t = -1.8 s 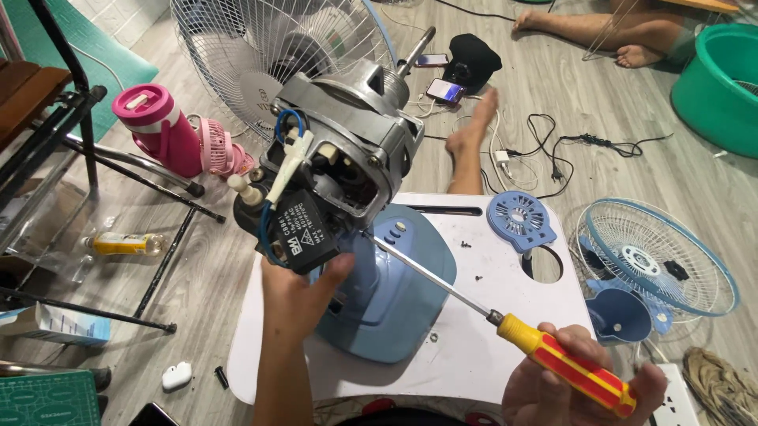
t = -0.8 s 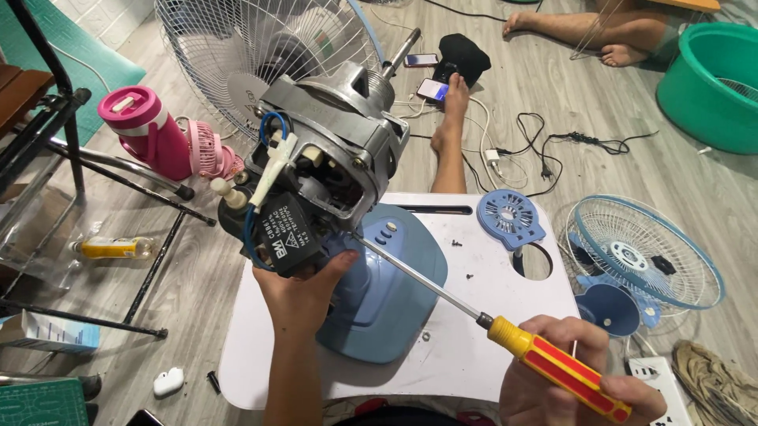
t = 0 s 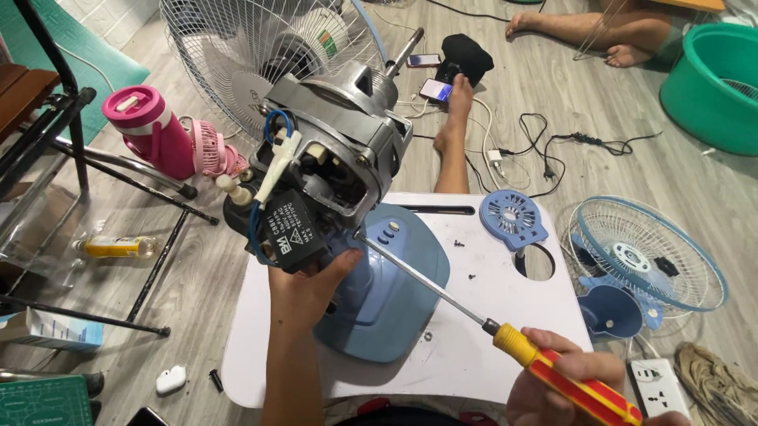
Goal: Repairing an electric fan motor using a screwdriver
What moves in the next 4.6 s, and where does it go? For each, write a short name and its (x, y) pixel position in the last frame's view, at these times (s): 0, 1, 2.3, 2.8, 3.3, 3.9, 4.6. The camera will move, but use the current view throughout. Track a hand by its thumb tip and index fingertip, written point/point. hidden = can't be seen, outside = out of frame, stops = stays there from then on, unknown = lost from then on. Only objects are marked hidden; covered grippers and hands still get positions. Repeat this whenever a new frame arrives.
red and yellow screwdriver: (506, 337) (506, 345) (547, 364) (547, 362) (519, 343) (524, 340) (523, 314)
left hand: (353, 260)/(328, 231) (359, 260)/(334, 236) (355, 253)/(373, 225) (358, 253)/(365, 229) (342, 268)/(313, 233) (349, 264)/(331, 238) (351, 263)/(332, 256)
right hand: (566, 393)/(600, 371) (566, 400)/(576, 375) outside (650, 425)/(662, 417) (600, 407)/(626, 404) (566, 413)/(625, 404) (562, 355)/(576, 325)

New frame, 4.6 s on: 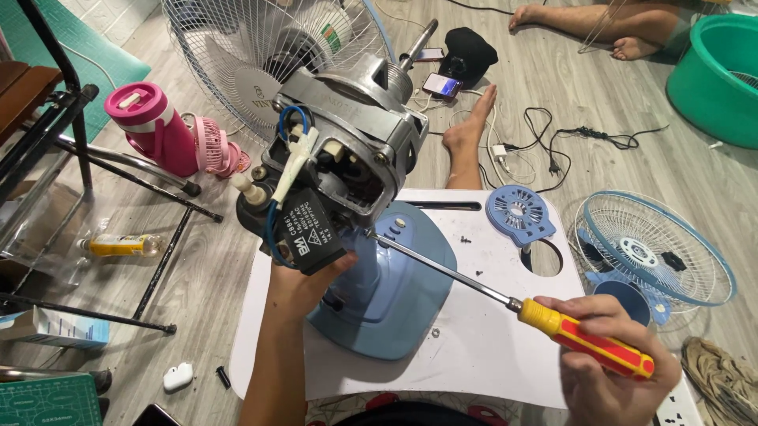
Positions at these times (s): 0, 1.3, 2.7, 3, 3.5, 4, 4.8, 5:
red and yellow screwdriver: (528, 311) (522, 338) (523, 344) (536, 308) (497, 285) (495, 281) (490, 272) (490, 272)
silver metal bolt: hidden hidden hidden hidden hidden hidden (414, 249) (447, 268)
left hand: (351, 259)/(332, 252) (369, 252)/(371, 238) (363, 247)/(383, 219) (358, 257)/(380, 227) (385, 256)/(379, 243) (380, 270)/(374, 245) (319, 270)/(334, 239) (329, 261)/(344, 227)
right hand: (569, 354)/(583, 323) (570, 384)/(524, 327) (555, 371)/(553, 356) (553, 340)/(554, 304) (499, 311)/(504, 282) (386, 232)/(389, 258) (428, 261)/(428, 246) (455, 284)/(462, 262)

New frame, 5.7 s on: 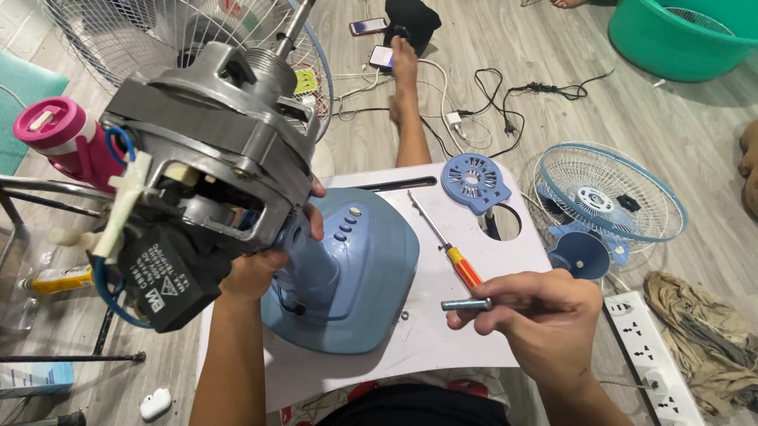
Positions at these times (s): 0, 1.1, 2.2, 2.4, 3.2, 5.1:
red and yellow screwdriver: (451, 252) (451, 252) (451, 252) (451, 252) (451, 252) (476, 251)
blue fan with exposed motor: (267, 213) (256, 206) (260, 213) (256, 222) (216, 274) (265, 222)
silver metal bolt: (467, 305) (439, 305) (447, 304) (447, 302) (444, 302) (408, 311)
left hand: (289, 263)/(279, 165) (228, 245)/(259, 168) (236, 250)/(266, 184) (239, 249)/(245, 203) (265, 264)/(278, 189) (304, 235)/(280, 157)
right hand: (478, 317)/(480, 295) (430, 300)/(430, 292) (436, 298)/(437, 291) (436, 297)/(437, 290) (432, 296)/(434, 290) (481, 276)/(482, 243)

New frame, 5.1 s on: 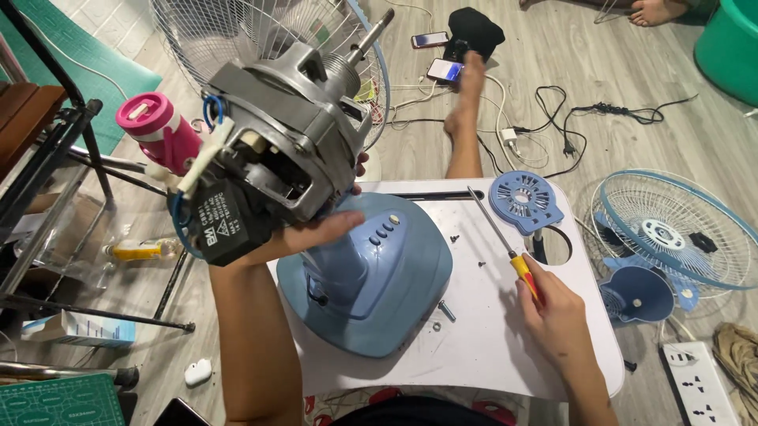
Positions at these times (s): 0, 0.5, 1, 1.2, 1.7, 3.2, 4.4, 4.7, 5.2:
red and yellow screwdriver: (516, 262) (480, 293) (477, 296) (491, 289) (495, 282) (492, 283) (486, 298) (481, 301) (493, 294)
left hand: (352, 220)/(340, 147) (325, 227)/(307, 159) (357, 238)/(347, 202) (320, 220)/(302, 161) (304, 236)/(278, 168) (303, 223)/(299, 187) (417, 267)/(437, 256) (290, 255)/(256, 245) (336, 229)/(310, 209)
right hand: (519, 287)/(524, 254) (496, 334)/(499, 282) (495, 341)/(495, 286) (517, 341)/(508, 274) (544, 298)/(563, 272) (571, 371)/(644, 356) (570, 389)/(655, 384) (551, 390)/(632, 379) (577, 369)/(676, 372)

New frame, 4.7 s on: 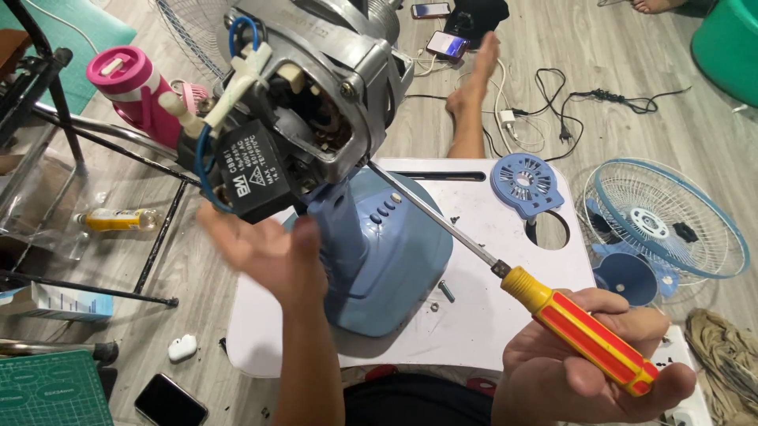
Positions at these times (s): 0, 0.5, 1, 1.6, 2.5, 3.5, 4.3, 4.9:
red and yellow screwdriver: (514, 279) (520, 274) (523, 270) (521, 268) (524, 264) (526, 271) (531, 272) (521, 278)
left hand: (305, 224)/(265, 212) (349, 200)/(322, 177) (349, 201)/(319, 176) (344, 202)/(314, 175) (346, 202)/(322, 174) (349, 204)/(313, 173) (447, 270)/(450, 248) (529, 309)/(522, 268)
right hand: (578, 371)/(678, 363) (599, 350)/(713, 356) (608, 350)/(755, 364) (624, 351)/outside (626, 345)/outside (609, 342)/outside (625, 335)/outside (583, 359)/(698, 368)

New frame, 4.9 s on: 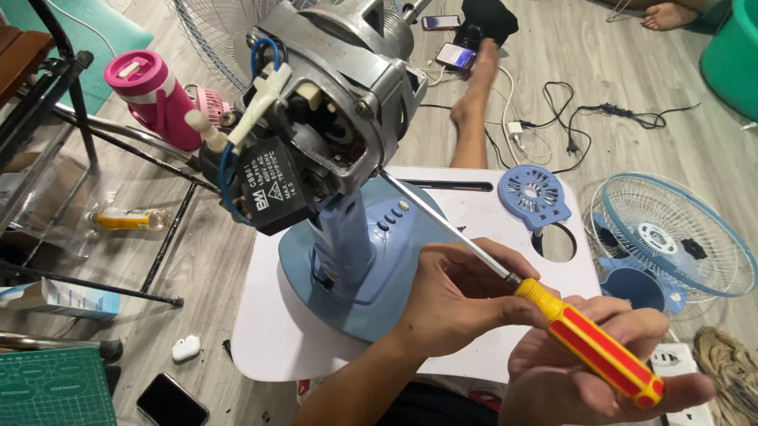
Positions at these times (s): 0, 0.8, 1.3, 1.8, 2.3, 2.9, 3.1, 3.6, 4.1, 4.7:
red and yellow screwdriver: (526, 289) (518, 294) (528, 287) (539, 281) (542, 275) (543, 274) (533, 282) (528, 283) (529, 278) (531, 284)
left hand: (534, 319)/(528, 279) (301, 238)/(258, 237) (367, 231)/(335, 191) (370, 195)/(333, 161) (371, 198)/(345, 178) (369, 197)/(338, 177) (366, 199)/(349, 178) (362, 201)/(328, 161) (350, 235)/(307, 192) (440, 224)/(446, 204)
right hand: (585, 370)/(698, 382) (591, 379)/(657, 366) (606, 369)/(639, 339) (562, 368)/(609, 341) (593, 351)/(658, 329) (605, 352)/(696, 335) (608, 358)/(706, 343) (637, 378)/outside (616, 356)/(710, 333) (651, 383)/(710, 360)

